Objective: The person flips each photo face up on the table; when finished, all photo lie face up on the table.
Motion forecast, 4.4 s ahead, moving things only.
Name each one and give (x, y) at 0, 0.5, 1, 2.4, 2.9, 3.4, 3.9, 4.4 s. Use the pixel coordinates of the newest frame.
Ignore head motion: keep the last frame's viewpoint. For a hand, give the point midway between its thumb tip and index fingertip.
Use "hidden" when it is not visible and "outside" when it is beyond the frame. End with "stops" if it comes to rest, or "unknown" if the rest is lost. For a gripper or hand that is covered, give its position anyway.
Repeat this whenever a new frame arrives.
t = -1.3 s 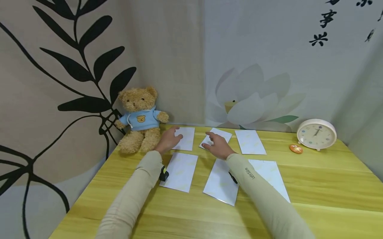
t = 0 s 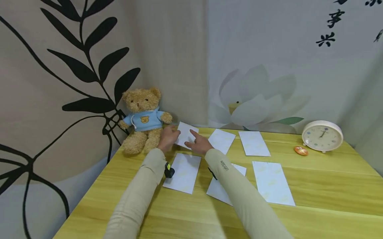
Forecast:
salad bowl photo: (187, 135) (192, 132) (194, 134) (189, 126) (190, 129) (189, 133) (189, 136) (189, 138)
left hand: (174, 128) (182, 125) (187, 125) (185, 126) (182, 126) (181, 128) (180, 131) (183, 131)
right hand: (184, 136) (186, 129) (187, 128) (196, 123) (198, 126) (198, 129) stops

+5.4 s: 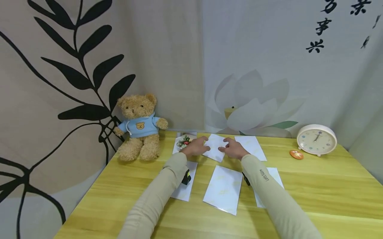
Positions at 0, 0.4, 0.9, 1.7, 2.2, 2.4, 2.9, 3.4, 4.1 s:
green leaves photo: (215, 147) (216, 143) (219, 142) (216, 142) (214, 137) (213, 136) (214, 137) (211, 143) (212, 145)
left hand: (205, 142) (201, 134) (208, 133) (213, 131) (213, 129) (210, 132) (203, 133) stops
right hand: (217, 144) (214, 140) (211, 133) (213, 131) (216, 127) (218, 126) (224, 133) (222, 136) (222, 137)

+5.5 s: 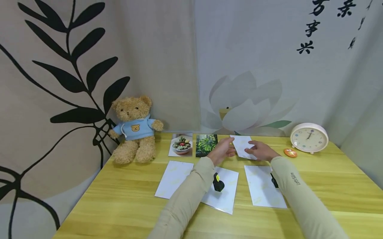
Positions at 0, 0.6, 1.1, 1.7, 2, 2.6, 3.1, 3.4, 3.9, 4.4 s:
sunflower photo: (244, 147) (241, 143) (238, 144) (236, 134) (238, 136) (238, 145) (236, 146) stops
left hand: (230, 138) (231, 138) (237, 135) (236, 138) (231, 137) (225, 141) (225, 139) (225, 140) (204, 128) (175, 153)
right hand: (243, 146) (233, 137) (237, 134) (243, 134) (248, 136) (246, 141) (241, 142) (241, 143) (244, 142) (231, 151)

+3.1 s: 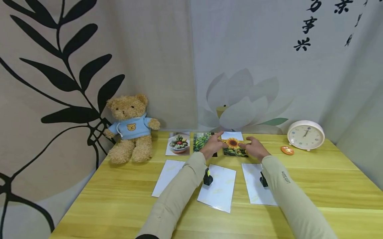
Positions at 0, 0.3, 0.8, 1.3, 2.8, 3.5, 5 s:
croissant photo: (168, 176) (168, 176) (168, 176) (168, 176) (172, 178) (174, 169) (170, 164)
left hand: (222, 137) (222, 138) (202, 127) (172, 153) (156, 166) (163, 159) (160, 156)
right hand: (239, 141) (238, 141) (242, 140) (229, 149) (172, 179) (165, 167) (181, 158)

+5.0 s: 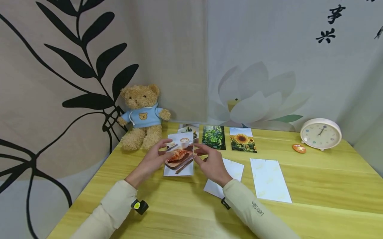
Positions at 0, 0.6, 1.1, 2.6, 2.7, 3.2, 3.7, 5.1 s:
croissant photo: (180, 155) (179, 167) (180, 166) (177, 163) stops
yellow ginkgo leaf photo: (231, 173) (231, 173) (231, 173) (222, 175) (221, 173) (213, 168) (213, 168) (218, 156)
left hand: (170, 147) (173, 156) (175, 156) (205, 160) (205, 158) (209, 154) (213, 156) (202, 154)
right hand: (190, 150) (184, 166) (186, 165) (216, 169) (213, 165) (210, 157) (218, 153) (230, 154)

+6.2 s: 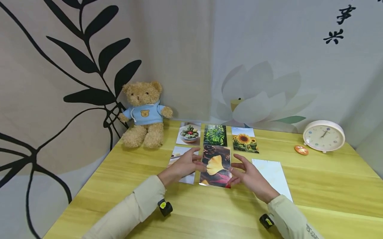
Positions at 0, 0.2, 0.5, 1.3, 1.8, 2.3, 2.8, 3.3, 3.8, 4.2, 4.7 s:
fruit tart photo: (273, 177) (273, 177) (273, 177) (273, 177) (273, 177) (268, 179) (265, 175) (262, 174) (261, 159) (257, 161) (257, 161)
left hand: (200, 157) (201, 158) (203, 159) (218, 164) (250, 177) (258, 175) (251, 166) (257, 162) (260, 158) (255, 161) (242, 158)
right hand: (228, 160) (227, 159) (226, 159) (235, 169) (273, 179) (268, 182) (256, 172) (255, 160) (262, 151) (266, 152) (271, 156)

